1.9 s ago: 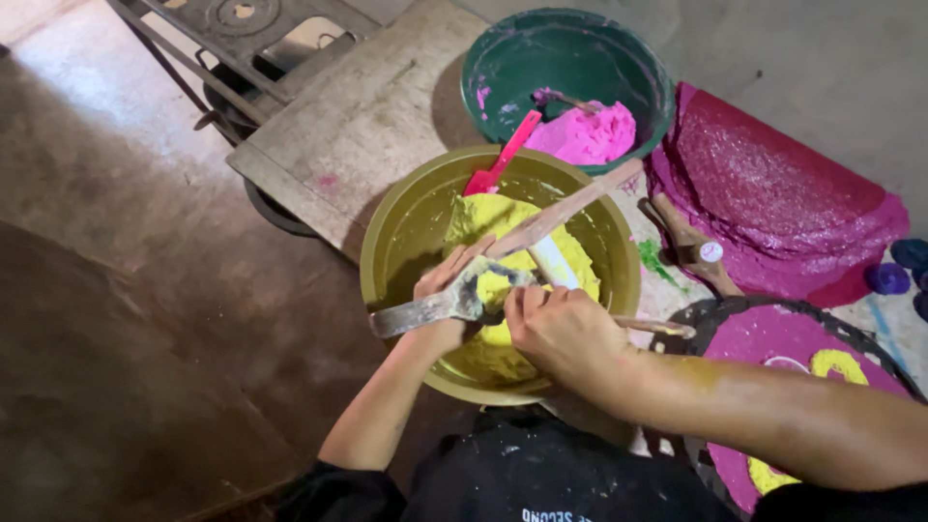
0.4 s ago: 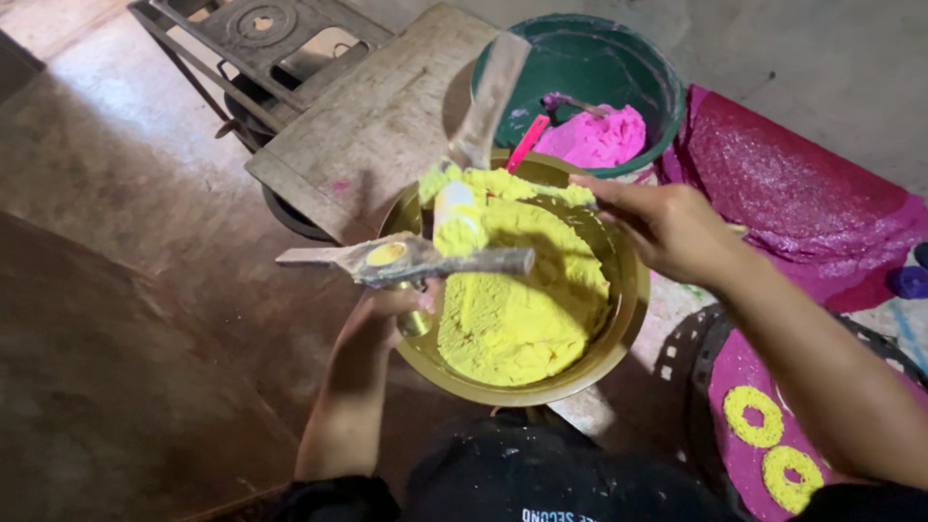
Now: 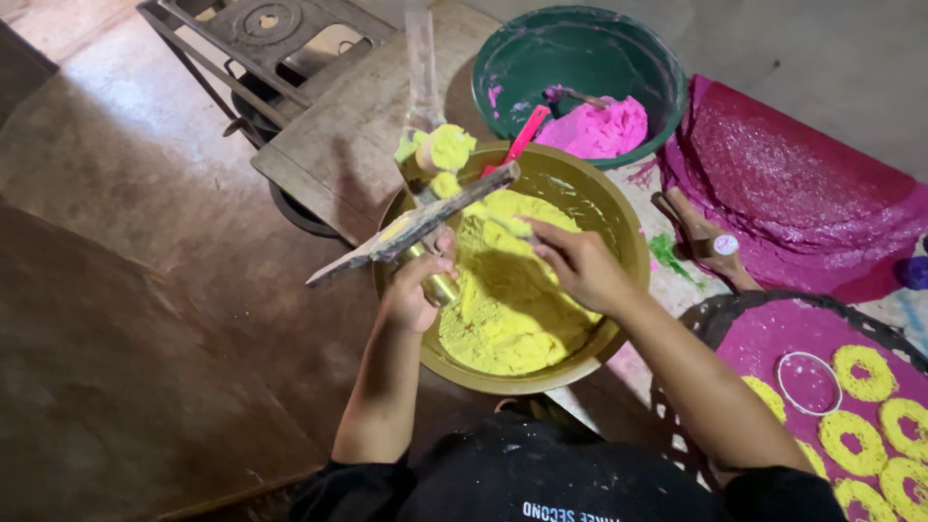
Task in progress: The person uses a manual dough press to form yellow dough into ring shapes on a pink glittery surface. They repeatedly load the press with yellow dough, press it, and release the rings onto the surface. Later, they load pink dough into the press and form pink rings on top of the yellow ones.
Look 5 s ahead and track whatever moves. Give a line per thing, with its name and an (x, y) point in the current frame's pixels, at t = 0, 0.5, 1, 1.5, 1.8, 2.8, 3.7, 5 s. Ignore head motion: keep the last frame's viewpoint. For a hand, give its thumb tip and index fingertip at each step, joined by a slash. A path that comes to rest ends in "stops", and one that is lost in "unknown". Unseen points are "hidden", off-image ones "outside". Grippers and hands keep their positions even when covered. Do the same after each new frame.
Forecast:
wooden dough press with yellow dough residue: (423, 210) (635, 322) outside outside outside outside (919, 451) outside
wooden spatula stick for yellow dough: (522, 232) (525, 257) stops
black woven tray with bright pink liner: (812, 421) (812, 421) (812, 421) (812, 421) outside (912, 452) (839, 443) (839, 443)
left hand: (444, 261)/(436, 223) (593, 390)/(615, 354) outside/(825, 511) (864, 503)/(888, 478) (783, 343)/(781, 323) (730, 400)/(729, 354) (815, 315)/(842, 319) (855, 371)/(874, 376)
right hand: (543, 250)/(531, 219) (722, 300)/(655, 220) outside outside outside outside outside outside

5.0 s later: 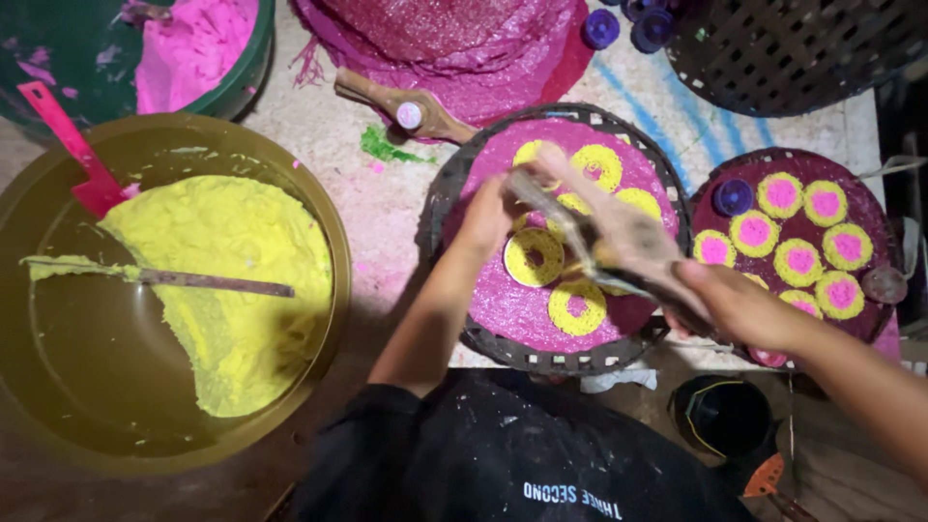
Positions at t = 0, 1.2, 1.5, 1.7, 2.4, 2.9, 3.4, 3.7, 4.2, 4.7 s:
wooden dough press with yellow dough residue: (609, 244) (612, 250) (502, 235) (471, 230) (451, 221) (564, 199) (695, 251) (723, 257) (536, 347) outside
thin white ring mold: (534, 257) (534, 257) (534, 257) (534, 257) (534, 257) (534, 257) (493, 259) (519, 311) (507, 303) (498, 297)
left hand: (513, 183)/(537, 171) (459, 234)/(462, 167) (356, 175)/(400, 173) (327, 180)/(364, 184) (331, 170)/(352, 181) (447, 224)/(434, 173) (500, 294)/(470, 215) (518, 344)/(508, 257) (518, 368)/(526, 317) outside/(381, 514)
right hand: (679, 265)/(669, 315) (663, 288)/(616, 310) (561, 235)/(568, 287) (522, 229)/(560, 264) (495, 232)/(513, 242) (626, 221)/(635, 259) (736, 310)/(662, 309) (758, 322)/(674, 316) (599, 399)/(601, 347) outside

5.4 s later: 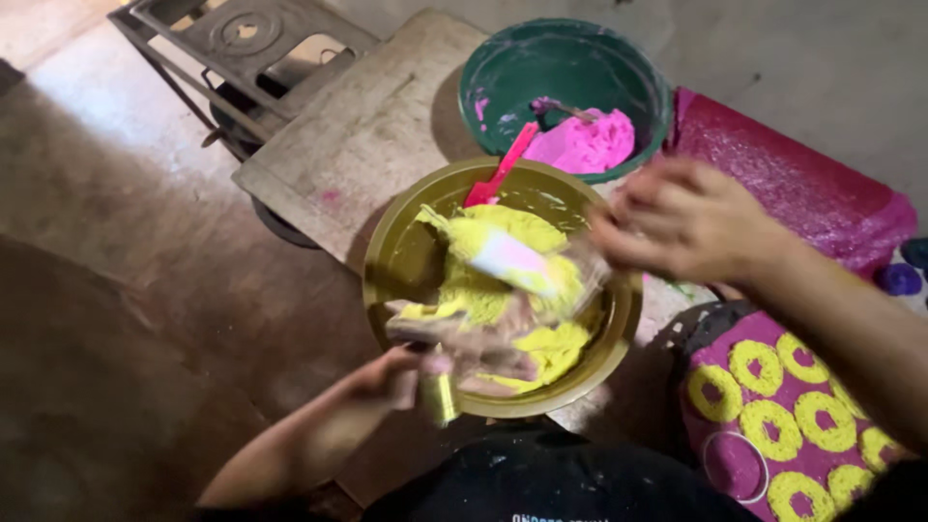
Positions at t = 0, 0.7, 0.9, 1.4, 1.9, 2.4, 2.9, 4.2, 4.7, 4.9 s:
wooden dough press with yellow dough residue: (478, 319) (377, 262) (376, 265) (378, 250) (481, 265) (472, 266) (441, 237) (481, 289) (469, 289) (443, 267)
wooden spatula stick for yellow dough: (452, 235) (563, 234) (546, 253) (547, 300) (626, 197) (628, 244) (537, 236) (603, 293) (593, 300) (630, 291)
left hand: (442, 364)/(461, 352) (403, 280)/(371, 252) (406, 284)/(377, 255) (399, 267)/(372, 237) (489, 283)/(485, 241) (469, 269)/(462, 227) (456, 246)/(438, 212) (488, 301)/(490, 266) (493, 309)/(488, 258) (470, 285)/(458, 248)
right hand: (601, 246)/(600, 220) (534, 237)/(519, 219) (519, 251)/(500, 229) (536, 303)/(523, 293) (567, 239)/(549, 229) (573, 267)/(563, 257) (571, 269)/(535, 220) (541, 313)/(532, 296) (528, 310)/(517, 293) (593, 301)/(583, 290)

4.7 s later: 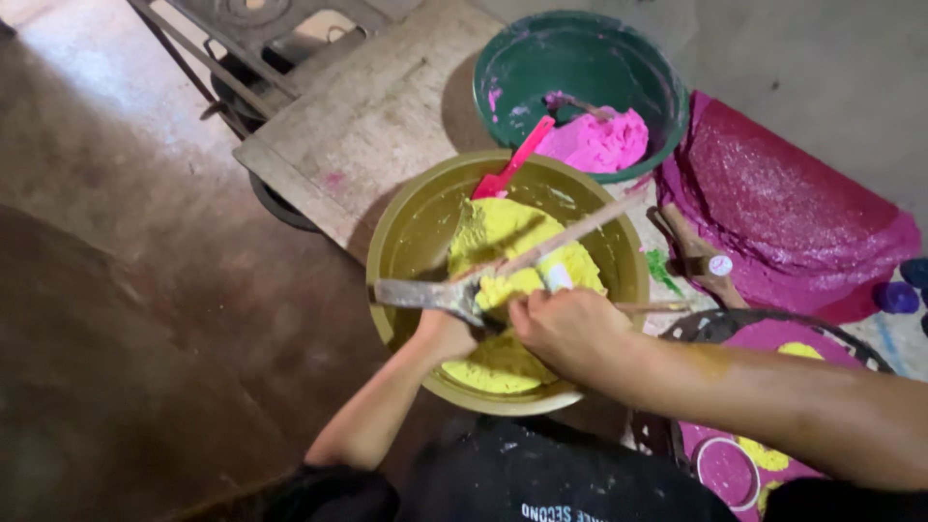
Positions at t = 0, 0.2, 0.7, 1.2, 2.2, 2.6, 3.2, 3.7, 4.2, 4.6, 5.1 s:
wooden dough press with yellow dough residue: (481, 290) (455, 265) (456, 254) (427, 228) (728, 378) outside outside (924, 512) (848, 473) (870, 476) (834, 468)
wooden spatula stick for yellow dough: (609, 307) (650, 301) (636, 299) (522, 326) (532, 305) stops
left hand: (506, 313)/(504, 259) (483, 286)/(472, 246) (464, 274)/(461, 225) (453, 249)/(437, 215) (639, 426)/(670, 387) (774, 513)/(772, 485) (917, 481)/outside (781, 399)/(810, 376) (720, 351)/(743, 356) (740, 359)/(765, 365) (722, 347)/(747, 359)
right hand: (544, 319)/(533, 299) (616, 316)/(606, 303) (591, 308)/(578, 287) (546, 327)/(520, 292) (829, 359)/(803, 235) outside outside outside outside outside outside

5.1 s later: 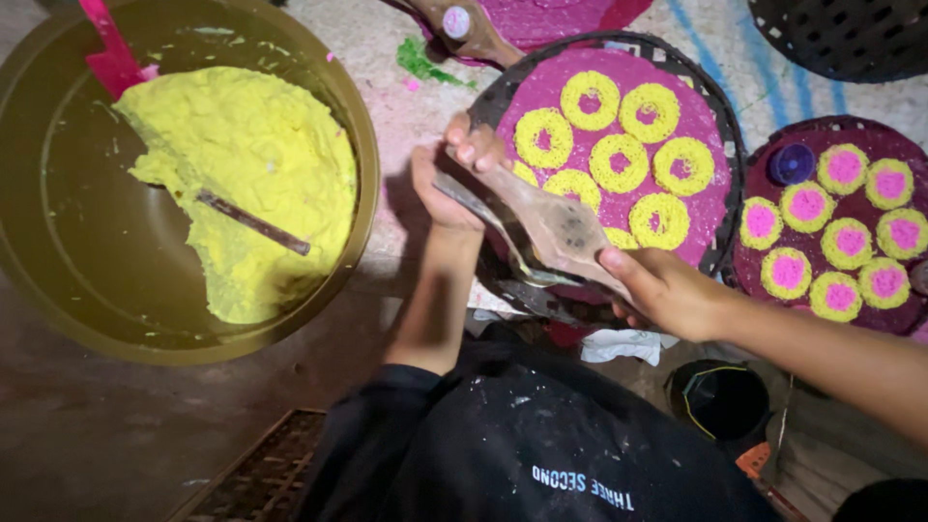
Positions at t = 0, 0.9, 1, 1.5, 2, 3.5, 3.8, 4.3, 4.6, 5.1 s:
wooden dough press with yellow dough residue: (544, 232) (773, 257) (741, 205) (375, 6) (352, 53) stops
wooden dough press with pink dough residue: (458, 23) (458, 23) (458, 23) (458, 23) (449, 23) (274, 368) (278, 323) (54, 149) (24, 173) (7, 198)
thin white ring mold: (535, 255) (535, 245) (493, 246) (411, 279) (401, 271) hidden hidden hidden hidden hidden
left hand: (422, 148)/(455, 145) (519, 292)/(515, 193) (487, 297)/(470, 199) (431, 303)/(396, 233) (419, 299)/(393, 234) (260, 355)/(279, 328) (216, 340)/(248, 309) (53, 234)/(71, 190) (54, 200)/(48, 180) (36, 215)/(36, 202)
right hand: (609, 253)/(615, 300) (826, 340)/(707, 292) (771, 288)/(686, 241) (384, 70)/(413, 76) (431, 56)/(465, 2) (245, 425)/(235, 330) (214, 367)/(269, 313) outside outside outside

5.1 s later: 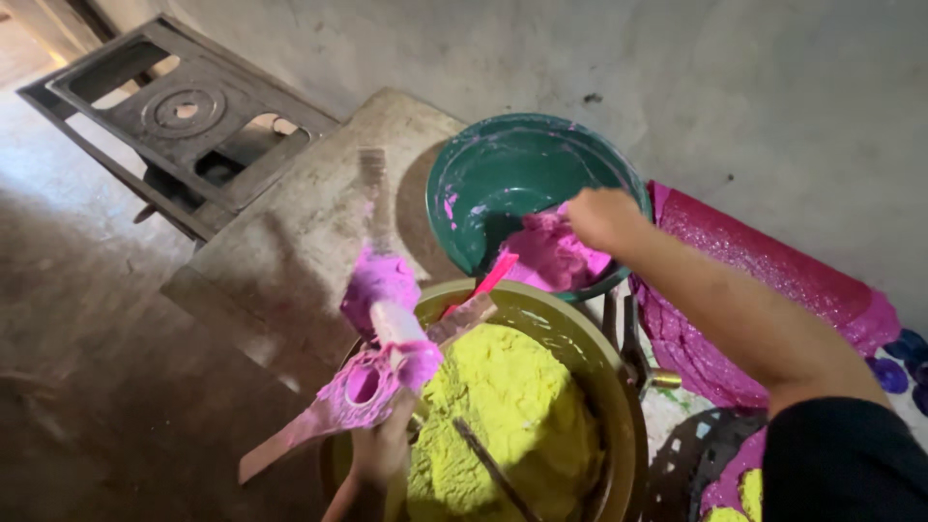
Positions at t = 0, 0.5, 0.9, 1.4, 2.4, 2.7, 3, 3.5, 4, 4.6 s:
wooden dough press with pink dough residue: (377, 360) (391, 330) (409, 322) (546, 453) (474, 410) (537, 462) (508, 496) (494, 477) (440, 431) (454, 442)
spatula stick for pink dough: (566, 218) (556, 267) (682, 254) outside outside (614, 482) outside outside (559, 504) (622, 380)
left hand: (408, 391)/(411, 381) (421, 358)/(416, 339) (434, 332)/(425, 316) (552, 466)/(543, 447) (493, 403)/(433, 351) (531, 455)/(500, 388) (516, 506)/(519, 476) (499, 480)/(496, 453) (459, 429)/(447, 392) (443, 508)/(461, 461)
right hand: (582, 224)/(583, 224) (569, 277)/(560, 271) (730, 268)/(713, 261) outside/(622, 498) outside/(570, 498) (614, 488)/(600, 468) outside outside/(610, 520) outside/(561, 486) (674, 401)/(643, 354)

